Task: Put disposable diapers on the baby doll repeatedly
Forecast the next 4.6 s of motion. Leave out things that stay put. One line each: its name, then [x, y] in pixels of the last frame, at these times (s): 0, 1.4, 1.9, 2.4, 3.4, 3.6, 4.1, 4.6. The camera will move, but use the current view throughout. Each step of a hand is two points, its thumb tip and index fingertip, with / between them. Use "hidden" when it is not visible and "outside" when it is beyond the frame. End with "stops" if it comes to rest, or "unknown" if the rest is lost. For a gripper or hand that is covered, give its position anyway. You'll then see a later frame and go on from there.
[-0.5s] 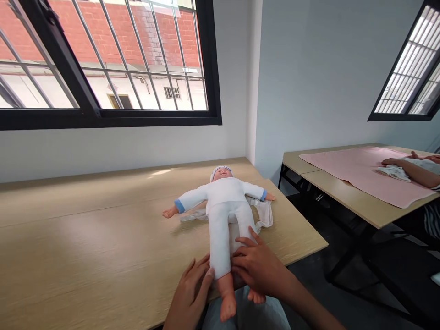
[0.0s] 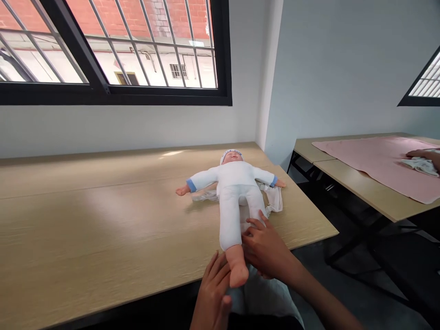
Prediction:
white disposable diaper: [244, 213] [245, 226] [246, 217] [241, 223] [245, 206] [244, 189] [238, 190] [238, 192]
left hand: [235, 296]/[241, 263] [207, 240]/[207, 228] [219, 249]/[213, 231] [225, 262]/[222, 243] [229, 208]/[237, 201] [235, 173]/[233, 177] [230, 177]/[221, 180] unknown
right hand: [240, 249]/[240, 242] [264, 267]/[257, 232] [269, 225]/[262, 226] [254, 223]/[247, 221] [262, 202]/[258, 198] [261, 167]/[259, 175] [248, 172]/[252, 179] [251, 174]/[257, 181]

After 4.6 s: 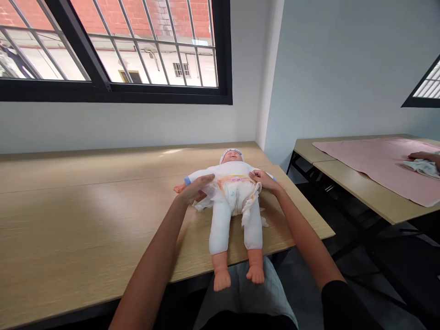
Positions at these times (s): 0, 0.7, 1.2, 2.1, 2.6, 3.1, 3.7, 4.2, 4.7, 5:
right hand: [248, 173]/[255, 180] [255, 184]/[258, 188] unknown

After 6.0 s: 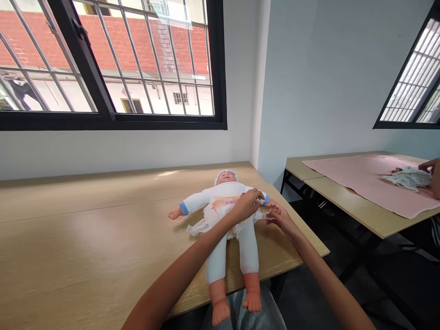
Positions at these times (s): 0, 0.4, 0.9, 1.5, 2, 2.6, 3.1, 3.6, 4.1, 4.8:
white disposable diaper: [225, 211] [225, 210] [223, 209] [225, 210] [220, 211] [213, 207] [224, 212] stops
left hand: [255, 204]/[262, 203] [261, 211]/[262, 212] [251, 196]/[254, 198] [264, 217]/[265, 213] [267, 204]/[284, 206] [257, 205]/[252, 206] [257, 224]/[250, 206] [263, 219]/[256, 204] [251, 198]/[251, 198] [260, 211]/[252, 207]
right hand: [266, 212]/[266, 206] [266, 212]/[266, 206] [266, 213]/[266, 206] [267, 213]/[267, 200] [267, 211]/[267, 201] [255, 195]/[257, 190] [263, 193]/[266, 192] [264, 195]/[268, 194] [266, 195]/[269, 194] [259, 196]/[263, 191]

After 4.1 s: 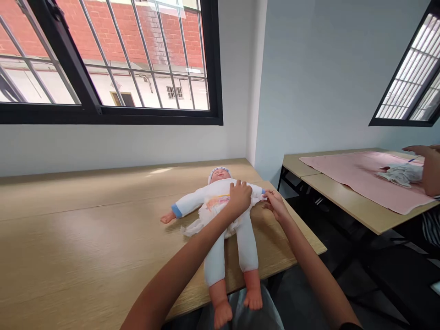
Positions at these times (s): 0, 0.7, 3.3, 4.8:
white disposable diaper: [221, 210] [222, 211] [231, 213] [231, 214]
left hand: [247, 196]/[248, 197] [257, 211]/[248, 206] [188, 211]/[188, 212] [216, 210]/[216, 204]
right hand: [262, 193]/[266, 192] [256, 195]/[260, 189] [256, 182]/[255, 186] [220, 200]/[227, 203]

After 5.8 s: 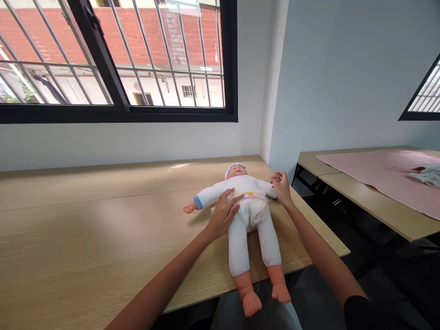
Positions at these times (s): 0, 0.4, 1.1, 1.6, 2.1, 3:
left hand: [237, 204]/[243, 196] [224, 195]/[228, 188] [196, 198]/[192, 202] [203, 200]/[198, 199] [206, 199]/[200, 197] [197, 195]/[195, 196]
right hand: [271, 175]/[274, 173] [283, 185]/[281, 184] [280, 193]/[278, 189] [276, 192]/[275, 186] [273, 193]/[273, 186] [281, 185]/[278, 188]

